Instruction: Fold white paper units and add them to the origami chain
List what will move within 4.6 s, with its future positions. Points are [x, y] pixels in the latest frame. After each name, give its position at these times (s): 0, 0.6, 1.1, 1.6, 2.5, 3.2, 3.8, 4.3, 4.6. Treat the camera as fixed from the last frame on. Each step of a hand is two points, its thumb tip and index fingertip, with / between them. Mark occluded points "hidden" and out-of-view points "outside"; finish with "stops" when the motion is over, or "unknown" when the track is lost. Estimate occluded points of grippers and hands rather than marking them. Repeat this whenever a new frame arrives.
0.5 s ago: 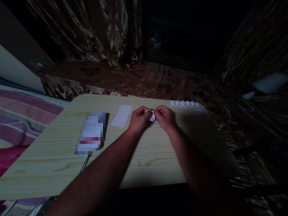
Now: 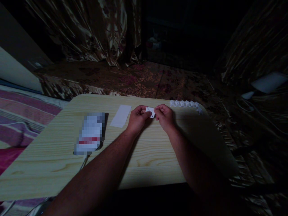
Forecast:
left hand: [152, 113]/[150, 110] [151, 113]/[149, 106] [146, 109]/[145, 106] [145, 109]/[144, 107] [148, 113]/[147, 110] [149, 113]/[148, 110] [151, 113]/[149, 111] stops
right hand: [155, 109]/[156, 110] [154, 110]/[154, 111] [150, 115]/[152, 110] [149, 116]/[150, 110] [151, 113]/[151, 113] stops

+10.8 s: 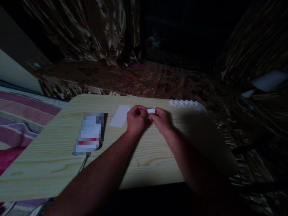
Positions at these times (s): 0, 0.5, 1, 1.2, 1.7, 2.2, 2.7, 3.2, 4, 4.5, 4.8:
small folded white paper unit: [151, 112] [151, 114] [151, 117] [152, 118] [150, 118] [147, 114] [148, 119] [148, 118] [148, 115] [145, 117] [145, 119]
left hand: [146, 111]/[146, 110] [147, 112]/[147, 111] [148, 115]/[148, 112] [148, 115]/[148, 113] [146, 114]/[146, 112] [142, 112]/[141, 110] [147, 115]/[145, 110] [146, 115]/[145, 113] [145, 112]/[143, 111] [142, 117]/[141, 109] [143, 118]/[143, 111]
right hand: [150, 115]/[150, 114] [151, 114]/[150, 114] [151, 113]/[151, 114] [151, 113]/[151, 114] [150, 113]/[150, 114] [150, 115]/[151, 114] [150, 116]/[149, 114] [149, 119]/[149, 114] [149, 112]/[148, 112] [149, 120]/[150, 116] [149, 122]/[150, 118]

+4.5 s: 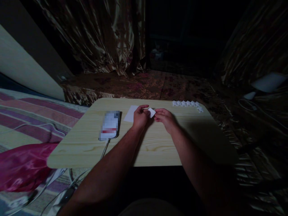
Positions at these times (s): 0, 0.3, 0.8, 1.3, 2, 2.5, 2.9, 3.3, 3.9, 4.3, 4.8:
left hand: [150, 112]/[148, 106] [150, 113]/[150, 108] [151, 113]/[150, 112] [151, 114]/[150, 110] [153, 114]/[149, 114] [156, 117]/[155, 115] [157, 117]/[155, 115] [155, 116]/[155, 117] [154, 117]/[154, 118] [154, 117]/[153, 118] [155, 115]/[152, 115]

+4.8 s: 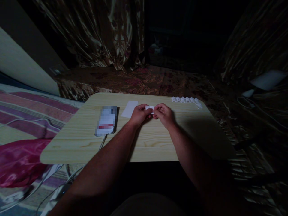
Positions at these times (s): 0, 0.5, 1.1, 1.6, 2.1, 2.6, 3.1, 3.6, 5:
small folded white paper unit: [150, 109] [150, 109] [152, 113] [153, 114] [153, 113] [153, 113] stops

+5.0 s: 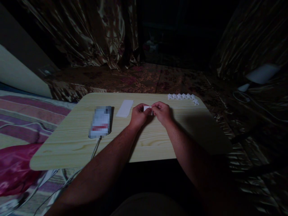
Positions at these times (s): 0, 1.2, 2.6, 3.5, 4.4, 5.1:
right hand: [153, 107]/[152, 107] [151, 107]/[152, 107] [151, 108]/[151, 108] [152, 107]/[152, 107] [151, 110]/[152, 111] [151, 114]/[151, 114]

